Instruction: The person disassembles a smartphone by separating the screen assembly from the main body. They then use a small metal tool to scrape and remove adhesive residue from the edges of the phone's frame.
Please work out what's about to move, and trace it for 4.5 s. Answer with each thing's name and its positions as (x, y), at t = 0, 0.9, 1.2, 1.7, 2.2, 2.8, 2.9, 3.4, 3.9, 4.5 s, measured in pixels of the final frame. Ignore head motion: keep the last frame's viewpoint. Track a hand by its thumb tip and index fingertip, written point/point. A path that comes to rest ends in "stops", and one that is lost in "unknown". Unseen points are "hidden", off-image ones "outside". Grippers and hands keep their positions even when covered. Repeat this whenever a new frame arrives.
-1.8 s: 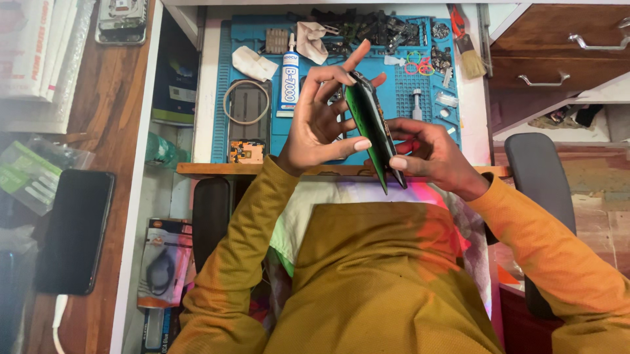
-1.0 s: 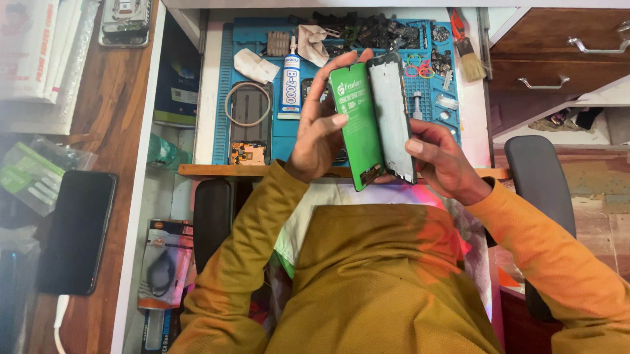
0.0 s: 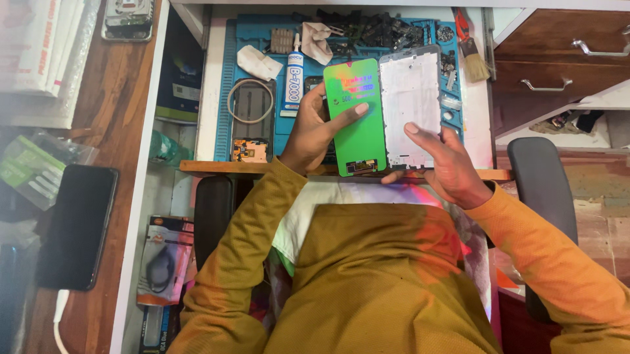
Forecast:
green-backed phone screen: (355, 118) (335, 122) (334, 122) (332, 130) (348, 149) (334, 144) (323, 132) outside outside outside
phone frame with silver plate: (411, 110) (407, 113) (410, 114) (405, 120) (414, 142) (460, 116) (466, 112) (494, 99) (483, 106) (505, 120)
left hand: (363, 109)/(360, 84) (352, 113)/(351, 88) (350, 114)/(351, 87) (355, 110)/(351, 81) (372, 110)/(367, 99) (348, 102)/(340, 92) (326, 82)/(324, 79) outside outside outside
right hand: (410, 129)/(402, 116) (409, 133)/(396, 116) (407, 133)/(386, 121) (403, 140)/(390, 131) (406, 133)/(397, 142) (456, 98)/(443, 100) (468, 93)/(452, 98) (520, 74)/(475, 84) (499, 96)/(462, 88) (494, 129)/(461, 121)

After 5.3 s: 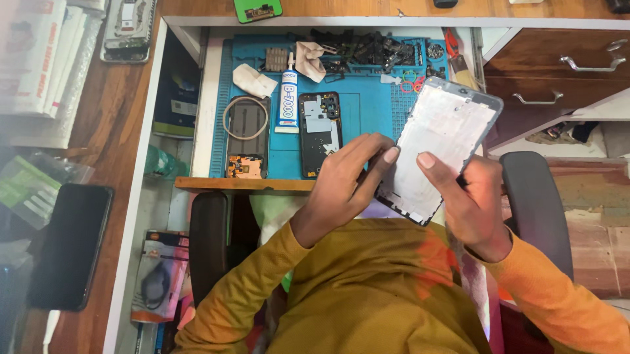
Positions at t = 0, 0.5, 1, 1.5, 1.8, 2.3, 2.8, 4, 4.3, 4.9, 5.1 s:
phone frame with silver plate: (436, 150) (422, 157) (422, 156) (393, 200) (385, 202) (380, 212) (383, 214) (380, 210) (379, 208) (379, 200) (374, 188)
left hand: (392, 156)/(390, 153) (378, 162)/(374, 157) (362, 153)/(363, 145) (388, 148)/(397, 140) (373, 142)/(373, 132) (366, 154)/(370, 150) (336, 127)/(338, 126) (358, 155)/(361, 149) (358, 153)/(360, 148) (343, 153)/(356, 137) (362, 165)/(379, 150)
right hand: (426, 159)/(415, 159) (412, 165)/(400, 165) (409, 167)/(409, 162) (391, 204)/(397, 198) (393, 207)/(397, 205) (377, 215)/(381, 218) (380, 216)/(366, 218) (376, 212)/(398, 225) (376, 212)/(392, 218) (377, 200)/(366, 206) (376, 173)/(368, 191)

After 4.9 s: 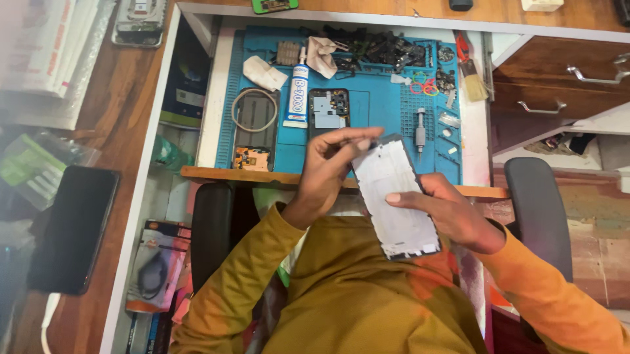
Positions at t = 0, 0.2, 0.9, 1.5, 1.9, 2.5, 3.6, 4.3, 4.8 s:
phone frame with silver plate: (395, 198) (388, 186) (384, 209) (385, 220) (381, 206) (349, 166) (345, 158) (351, 158) (350, 159)
small metal scraper blade: hidden hidden hidden hidden hidden (481, 22) (317, 139) (308, 155) (305, 155)
left hand: (362, 149)/(376, 134) (379, 163)/(395, 149) (394, 192)/(408, 189) (400, 212)/(408, 200) (387, 190)/(403, 179) (284, 134)/(331, 97) (299, 152)/(331, 108) (297, 154)/(333, 115) (299, 151)/(334, 116)
right hand: (393, 198)/(380, 204) (391, 172)/(380, 190) (447, 121)/(461, 112) (454, 119)/(456, 111) (456, 90)/(470, 76) (495, 12)/(503, 14) (330, 144)/(337, 131) (322, 157)/(327, 145) (325, 158)/(331, 148)

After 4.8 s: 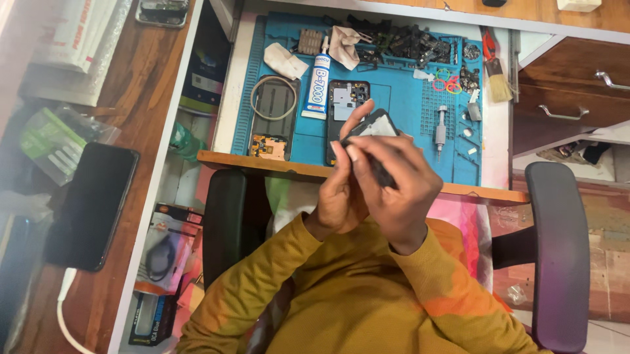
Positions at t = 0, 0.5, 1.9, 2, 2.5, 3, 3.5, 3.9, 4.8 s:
phone frame with silver plate: (381, 152) (377, 156) (379, 179) (379, 180) (377, 185) (374, 187) (367, 189) (366, 189) (357, 188)
small metal scraper blade: (345, 143) (359, 134) (352, 141) (358, 140) (364, 137) (366, 136) (358, 139) (369, 133) (358, 137)
left hand: (331, 140)/(367, 108) (331, 139)/(368, 108) (340, 132)/(378, 103) (342, 134)/(381, 104) (346, 136)/(382, 108) (355, 137)/(386, 107) (348, 137)/(377, 107) (354, 138)/(386, 110) (345, 132)/(385, 111)
right hand: (357, 149)/(365, 139) (362, 144)/(370, 131) (361, 150)/(367, 137) (365, 148)/(372, 135) (367, 144)/(372, 133) (372, 143)/(378, 128) (363, 146)/(364, 132) (374, 138)/(381, 123) (365, 147)/(366, 132)

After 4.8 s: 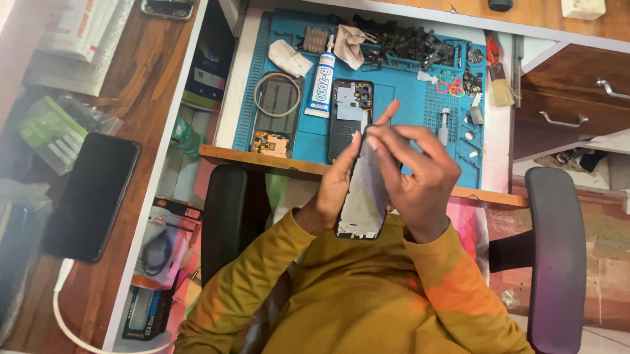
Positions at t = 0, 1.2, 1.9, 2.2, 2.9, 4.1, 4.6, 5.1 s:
phone frame with silver plate: (365, 184) (367, 190) (366, 189) (366, 189) (372, 190) (373, 194) stops
small metal scraper blade: (368, 133) (367, 147) (370, 148) (372, 139) (387, 132) (385, 139) (388, 141) (381, 144)
left hand: (355, 128)/(396, 107) (357, 131)/(397, 116) (359, 131)/(402, 115) (358, 133)/(401, 118) (360, 131)/(409, 114) (363, 138)/(408, 121) stops
right hand: (375, 143)/(377, 128) (371, 155)/(372, 142) (377, 158)/(377, 142) (377, 149)/(383, 136) (391, 139)/(401, 127) (390, 147)/(400, 135) (392, 147)/(403, 139) (390, 149)/(397, 138)

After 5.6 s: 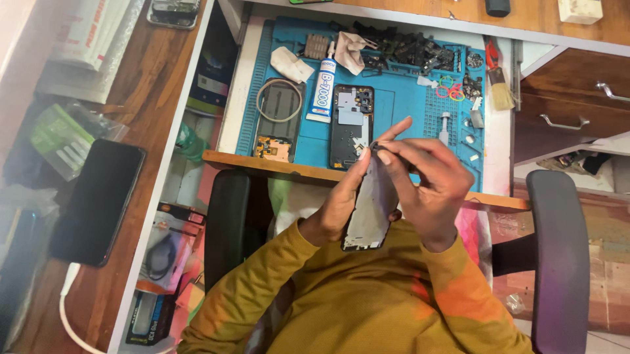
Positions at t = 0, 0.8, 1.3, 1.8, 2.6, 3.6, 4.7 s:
small metal scraper blade: (377, 148) (380, 147) (374, 143) (379, 139) (369, 149) (365, 155) (397, 156)
left hand: (362, 144)/(408, 126) (365, 144)/(409, 128) (359, 138)/(404, 122) (356, 138)/(402, 121) (349, 139)/(402, 125) (347, 138)/(406, 130) (360, 146)/(358, 135)
right hand: (386, 153)/(393, 141) (387, 153)/(393, 142) (379, 150)/(386, 138) (382, 146)/(390, 136) (380, 159)/(377, 149) (380, 161)/(378, 148) (400, 166)/(398, 152)

